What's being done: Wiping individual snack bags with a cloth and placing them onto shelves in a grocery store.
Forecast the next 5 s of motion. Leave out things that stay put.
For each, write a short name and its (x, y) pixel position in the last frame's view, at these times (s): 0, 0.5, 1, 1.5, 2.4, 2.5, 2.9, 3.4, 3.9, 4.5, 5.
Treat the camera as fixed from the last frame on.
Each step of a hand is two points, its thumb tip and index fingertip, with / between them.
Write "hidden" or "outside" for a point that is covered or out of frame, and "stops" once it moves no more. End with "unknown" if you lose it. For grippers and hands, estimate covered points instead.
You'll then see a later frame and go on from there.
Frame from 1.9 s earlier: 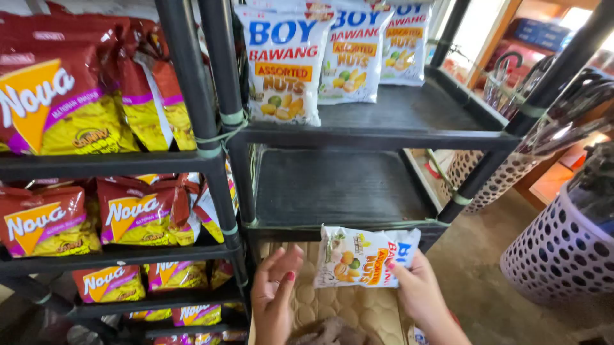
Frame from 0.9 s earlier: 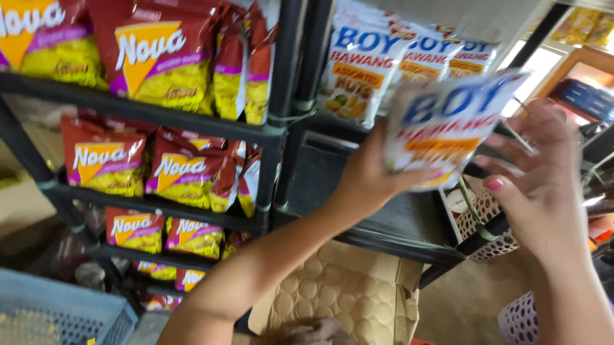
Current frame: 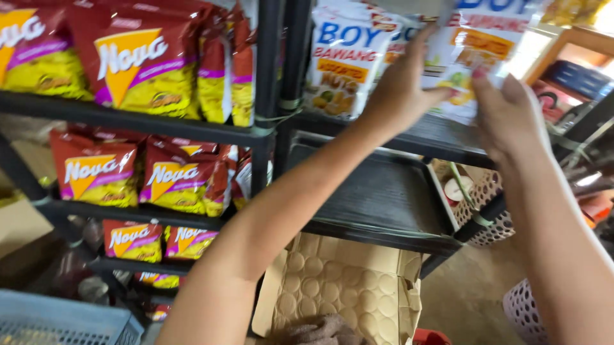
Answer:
white Boy Bawang nuts bag: (480, 50) (454, 54) (437, 69) (431, 70) (438, 78) (438, 78) (426, 81) (417, 84) (419, 82) (418, 85) (416, 98)
left hand: (451, 97)/(435, 26) (444, 116)/(462, 56) (452, 139)/(444, 89) (451, 135)/(442, 81) (456, 86)/(427, 36) (455, 97)/(437, 39) (453, 154)/(457, 92) (374, 100)/(381, 85) (372, 119)/(383, 100) (430, 126)/(429, 88) (424, 121)/(440, 91)
right hand: (482, 77)/(474, 80) (444, 76)/(446, 74) (435, 82)/(437, 97) (431, 91)/(424, 99) (433, 102)/(446, 73) (431, 102)/(447, 73) (432, 89)/(456, 68) (431, 91)/(453, 74) (433, 89)/(454, 72) (445, 89)/(449, 71) (442, 93)/(441, 96)

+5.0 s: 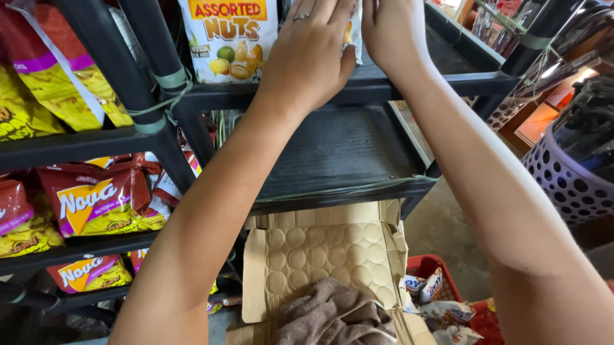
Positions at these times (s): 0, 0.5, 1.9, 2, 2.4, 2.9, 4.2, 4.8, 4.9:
white Boy Bawang nuts bag: hidden hidden (409, 278) (409, 279) (406, 276) (407, 271) (313, 293) (270, 301) (271, 305)
brown cloth: (334, 314) (334, 314) (334, 314) (334, 314) (334, 314) (334, 314) (334, 314) (350, 333) (350, 336)
right hand: outside/(366, 1) (363, 175)/(357, 161) (411, 296)/(421, 283) (410, 297)/(416, 287) (421, 286)/(422, 282) (425, 285)/(422, 287) (354, 296)/(345, 287) outside/(316, 335) (362, 333)/(352, 316)

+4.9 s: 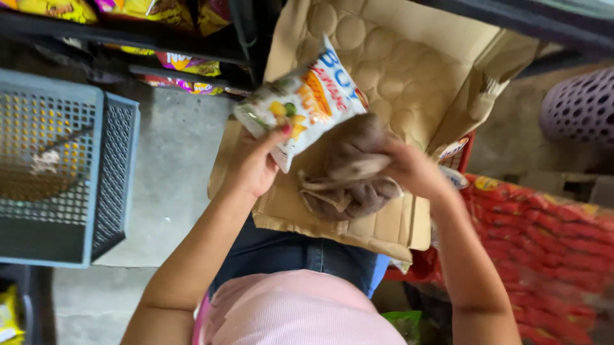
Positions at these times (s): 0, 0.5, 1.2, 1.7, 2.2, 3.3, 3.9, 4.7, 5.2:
white Boy Bawang nuts bag: (302, 105) (318, 132) (317, 131) (317, 131) (313, 136) stops
brown cloth: (350, 168) (372, 147) (367, 160) stops
left hand: (291, 125)/(277, 105) (319, 145)/(308, 134) (321, 167)/(310, 140) (317, 167)/(307, 143) (320, 164)/(310, 144) (321, 165)/(312, 142) (321, 166)/(312, 142) (264, 130)/(298, 129) (273, 125)/(302, 120)
right hand: (380, 173)/(378, 154) (417, 101)/(408, 92) (301, 147)/(312, 138) (298, 146)/(319, 137) (307, 127)/(328, 119) (326, 114)/(341, 111) (318, 120)/(336, 114) (284, 138)/(303, 133) (304, 121)/(318, 113)

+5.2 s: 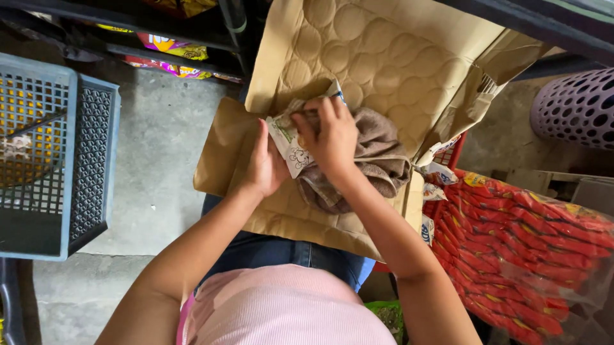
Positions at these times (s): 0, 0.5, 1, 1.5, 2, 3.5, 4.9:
white Boy Bawang nuts bag: (303, 131) (308, 130) (304, 128) (304, 126) (306, 124) (313, 134) (323, 134)
left hand: (259, 119)/(291, 113) (302, 140)/(298, 127) (307, 147)/(295, 125) (310, 153)/(302, 131) (307, 154)/(299, 132) (283, 139)/(285, 119) (262, 109)/(308, 144)
right hand: (294, 117)/(309, 108) (326, 97)/(342, 92) (327, 111)/(341, 108) (327, 111)/(346, 104) (348, 80)/(356, 83) (346, 112)/(348, 100) (383, 113)/(376, 111)

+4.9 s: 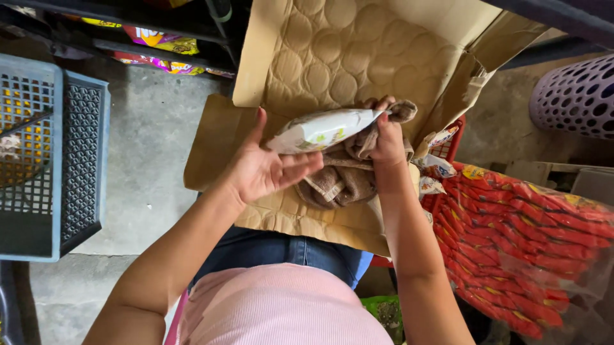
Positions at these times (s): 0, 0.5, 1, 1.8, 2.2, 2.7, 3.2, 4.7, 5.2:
white Boy Bawang nuts bag: (321, 131) (304, 115) (302, 113) (305, 117) (306, 119) (303, 117) (301, 113) (307, 119) (310, 116)
brown cloth: (353, 158) (360, 155) (352, 157) (361, 154) (363, 151) (362, 152) (365, 151) (360, 147) (363, 155)
left hand: (259, 107)/(306, 141) (282, 141)/(281, 121) (286, 155)/(278, 123) (283, 153)/(284, 103) (285, 150)/(289, 123) (287, 151)/(282, 101) (283, 150)/(277, 117) (288, 150)/(287, 104) (275, 119)/(285, 101)
right hand: (382, 109)/(376, 107) (440, 94)/(408, 65) (275, 145)/(281, 129) (308, 118)/(318, 113) (311, 91)/(327, 85) (320, 105)/(332, 106) (314, 117)/(332, 113) (331, 70)/(342, 67) (297, 135)/(309, 132)

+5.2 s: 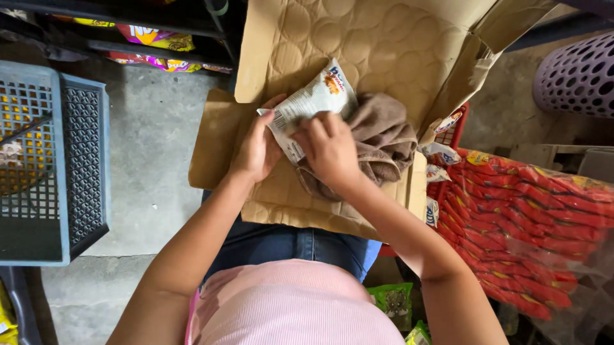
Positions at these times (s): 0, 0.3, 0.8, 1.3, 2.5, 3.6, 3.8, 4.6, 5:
white Boy Bawang nuts bag: (307, 108) (312, 102) (313, 107) (313, 111) (325, 88) (296, 119) (300, 119) (304, 136) (303, 141)
left hand: (271, 114)/(281, 95) (251, 107)/(288, 104) (260, 105)/(284, 98) (260, 104)/(283, 93) (266, 122)/(285, 95) (290, 90)/(278, 91) (297, 91)/(288, 89) (308, 135)/(297, 83) (302, 134)/(300, 98)
right hand: (293, 129)/(306, 125) (281, 122)/(277, 107) (291, 153)/(291, 148) (300, 164)/(302, 161) (382, 108)/(381, 84) (394, 99)/(393, 86) (391, 92)/(390, 80) (275, 114)/(284, 101) (273, 116)/(275, 104)

